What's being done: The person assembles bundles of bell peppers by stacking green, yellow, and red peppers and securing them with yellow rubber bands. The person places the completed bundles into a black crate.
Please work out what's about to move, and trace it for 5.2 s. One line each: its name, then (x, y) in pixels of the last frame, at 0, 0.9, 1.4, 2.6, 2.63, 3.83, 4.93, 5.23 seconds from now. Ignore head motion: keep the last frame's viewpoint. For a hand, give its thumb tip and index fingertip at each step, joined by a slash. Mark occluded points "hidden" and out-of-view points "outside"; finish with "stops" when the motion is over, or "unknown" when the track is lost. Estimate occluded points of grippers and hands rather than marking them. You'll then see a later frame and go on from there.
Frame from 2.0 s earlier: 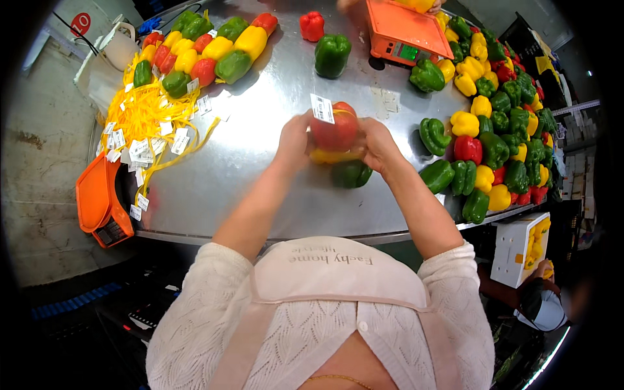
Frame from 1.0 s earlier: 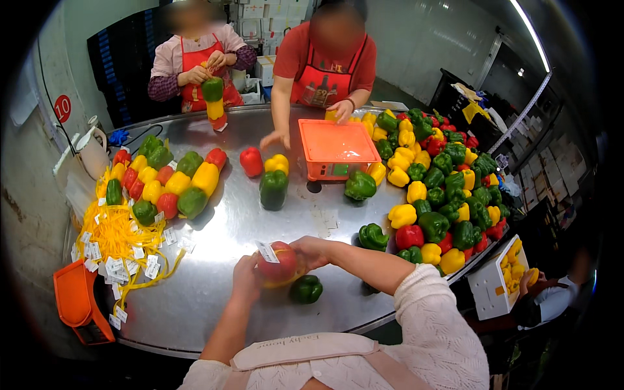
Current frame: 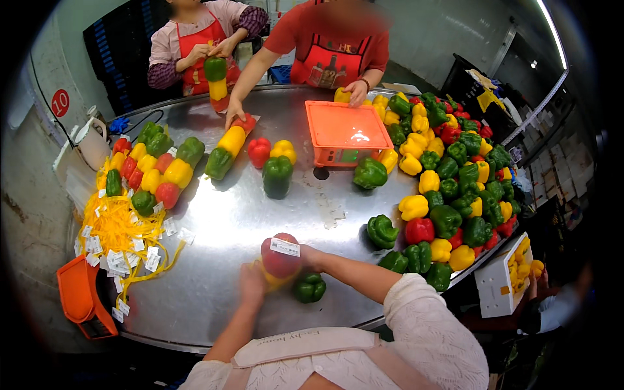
netted red, yellow and green pepper bundle with white tag: (280, 261) (327, 274) (321, 278) (325, 286) (327, 289) (317, 265) (322, 288) (320, 298)
left hand: (253, 260)/(256, 265) (298, 262)/(297, 266) (291, 265)/(292, 271) (295, 267)/(290, 274) (295, 267)/(291, 274) (283, 203)/(289, 195) (323, 265)/(327, 243) (347, 269)/(339, 261)
right hand: (277, 252)/(273, 256) (334, 266)/(329, 259) (330, 270)/(325, 260) (334, 276)/(325, 270) (332, 273)/(325, 270) (321, 188)/(318, 190) (368, 259)/(364, 257) (384, 260)/(396, 240)

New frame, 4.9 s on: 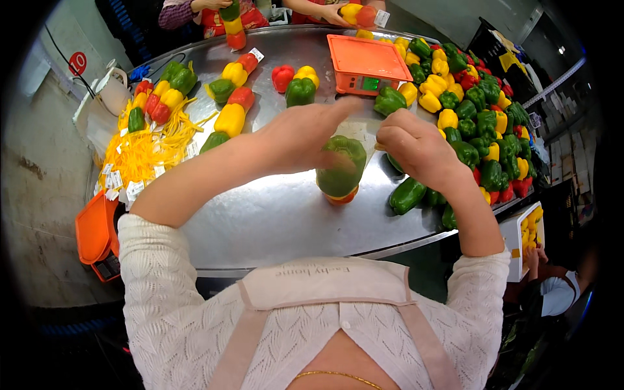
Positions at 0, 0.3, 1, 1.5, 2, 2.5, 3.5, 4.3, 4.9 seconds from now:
netted red, yellow and green pepper bundle with white tag: (341, 177) (339, 186) (334, 200) (332, 216) (321, 216) (312, 218) (316, 211) (316, 214) (321, 207)
left hand: (343, 154)/(347, 130) (366, 154)/(358, 145) (343, 189)/(347, 140) (328, 231)/(343, 193) (309, 236)/(329, 192) (342, 223)/(339, 184) (305, 229)/(311, 191) (303, 231)/(310, 196) (321, 229)/(318, 185)
right hand: (386, 149)/(383, 142) (402, 145)/(413, 120) (404, 152)/(388, 150) (387, 185)/(376, 182) (379, 181)/(373, 180) (372, 179)/(366, 179) (379, 179)/(374, 180) (380, 180)/(377, 182) (390, 164)/(382, 169)

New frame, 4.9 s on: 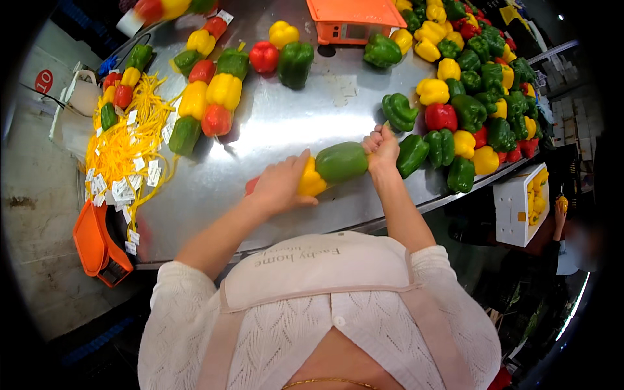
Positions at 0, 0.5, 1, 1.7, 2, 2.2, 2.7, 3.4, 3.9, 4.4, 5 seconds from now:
netted red, yellow and green pepper bundle with white tag: (312, 176) (302, 208) (308, 199) (313, 191) (308, 186) (308, 186) (312, 185) (309, 181) (309, 179) (310, 180) (302, 171)
left hand: (314, 202)/(306, 152) (346, 191)/(345, 99) (312, 166)/(314, 152) (308, 153)/(311, 143) (302, 154)/(304, 141) (300, 143)/(303, 138) (298, 123)/(303, 122) (305, 135)/(307, 126) (296, 126)/(297, 118) (307, 130)/(310, 126) (311, 127)/(314, 122)
right hand: (387, 121)/(379, 127) (327, 132)/(314, 141) (327, 140)/(319, 143) (328, 164)/(314, 146) (328, 145)/(316, 130) (324, 135)/(319, 130) (318, 140)/(305, 117) (324, 114)/(306, 111) (311, 131)/(303, 114) (325, 105)/(316, 107) (327, 106)/(323, 88)

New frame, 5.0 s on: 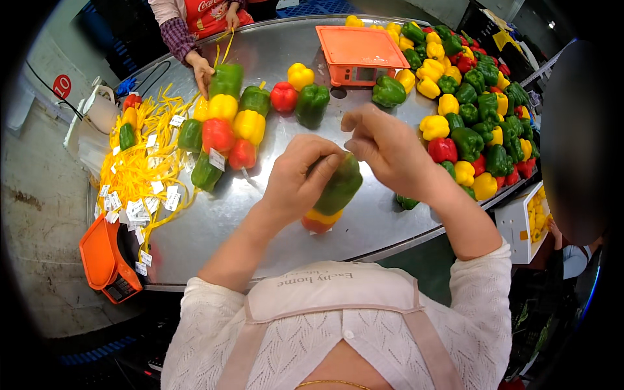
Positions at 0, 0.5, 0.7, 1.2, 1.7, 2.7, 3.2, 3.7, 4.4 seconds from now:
netted red, yellow and green pepper bundle with white tag: (329, 200) (336, 208) (339, 212) (330, 205) (325, 199) (320, 207) (319, 207) (319, 205) (316, 203)
left hand: (336, 162)/(339, 158) (342, 173)/(353, 170) (344, 179)/(348, 177) (339, 170)/(334, 176) (335, 154)/(325, 162) (316, 177)/(318, 175) (318, 168)/(321, 162) (315, 161)/(316, 157) (308, 164)/(310, 162)
right hand: (352, 145)/(349, 130) (359, 158)/(355, 148) (355, 164)/(353, 157) (355, 169)/(357, 158) (357, 172)/(352, 144) (334, 169)/(327, 143) (335, 165)/(331, 144) (332, 162)/(333, 141) (331, 162)/(328, 142)

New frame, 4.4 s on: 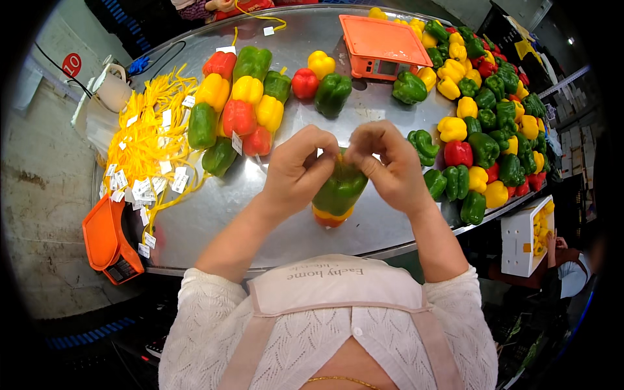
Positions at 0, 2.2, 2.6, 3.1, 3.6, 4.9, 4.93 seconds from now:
netted red, yellow and green pepper bundle with white tag: (335, 198) (350, 201) (353, 186) (359, 181) (342, 244) (153, 366) (152, 365)
left hand: (330, 157)/(333, 155) (360, 170)/(360, 158) (355, 195)/(351, 143) (361, 203)/(361, 147) (369, 253)/(339, 187) (165, 353)/(133, 346) (165, 353)/(134, 346)
right hand: (354, 157)/(353, 135) (371, 152)/(370, 138) (397, 124)/(409, 111) (438, 131)/(442, 127) (375, 183)/(356, 171) (280, 295)/(275, 290) (280, 295)/(275, 291)

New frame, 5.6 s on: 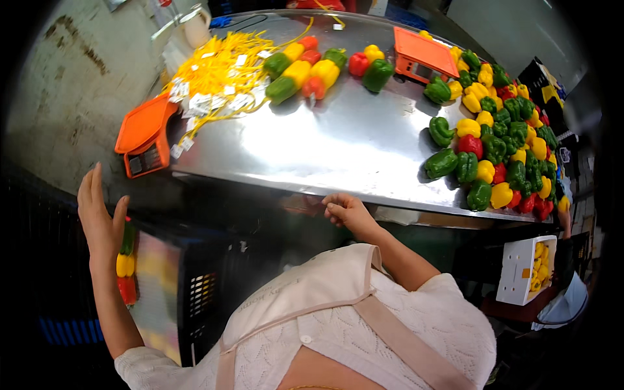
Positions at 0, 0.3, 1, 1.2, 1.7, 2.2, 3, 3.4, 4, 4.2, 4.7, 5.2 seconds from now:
netted three-pepper bundle with long yellow pepper: (296, 74) (296, 74) (296, 74) (296, 74) (299, 76) (322, 101) (322, 101) (322, 102) (329, 94) (330, 90) (329, 86) (328, 52)
netted three-pepper bundle with squat yellow pepper: (325, 73) (325, 73) (325, 73) (325, 73) (324, 70) (347, 105) (346, 106) (347, 108) (350, 105) (351, 105) (352, 104) (350, 112)
left hand: (118, 201)/(99, 166) (232, 149)/(234, 107) (280, 85)/(271, 85) (281, 81)/(276, 87) (301, 91)/(290, 83) (304, 101)/(300, 105) (304, 93)/(310, 97) (304, 96)/(311, 98) (317, 87)/(319, 92) (322, 81)/(321, 84) (325, 71)/(334, 82) (323, 39)/(331, 47)
right hand: (329, 206)/(324, 204) (386, 191)/(381, 189) (400, 159)/(397, 157) (360, 109)/(365, 110) (324, 75)/(341, 75) (355, 111)/(366, 108) (353, 110)/(365, 108) (354, 113)/(364, 110) (357, 109)/(365, 109) (359, 109)/(364, 110) (356, 111)/(365, 109) (360, 118)/(369, 114)

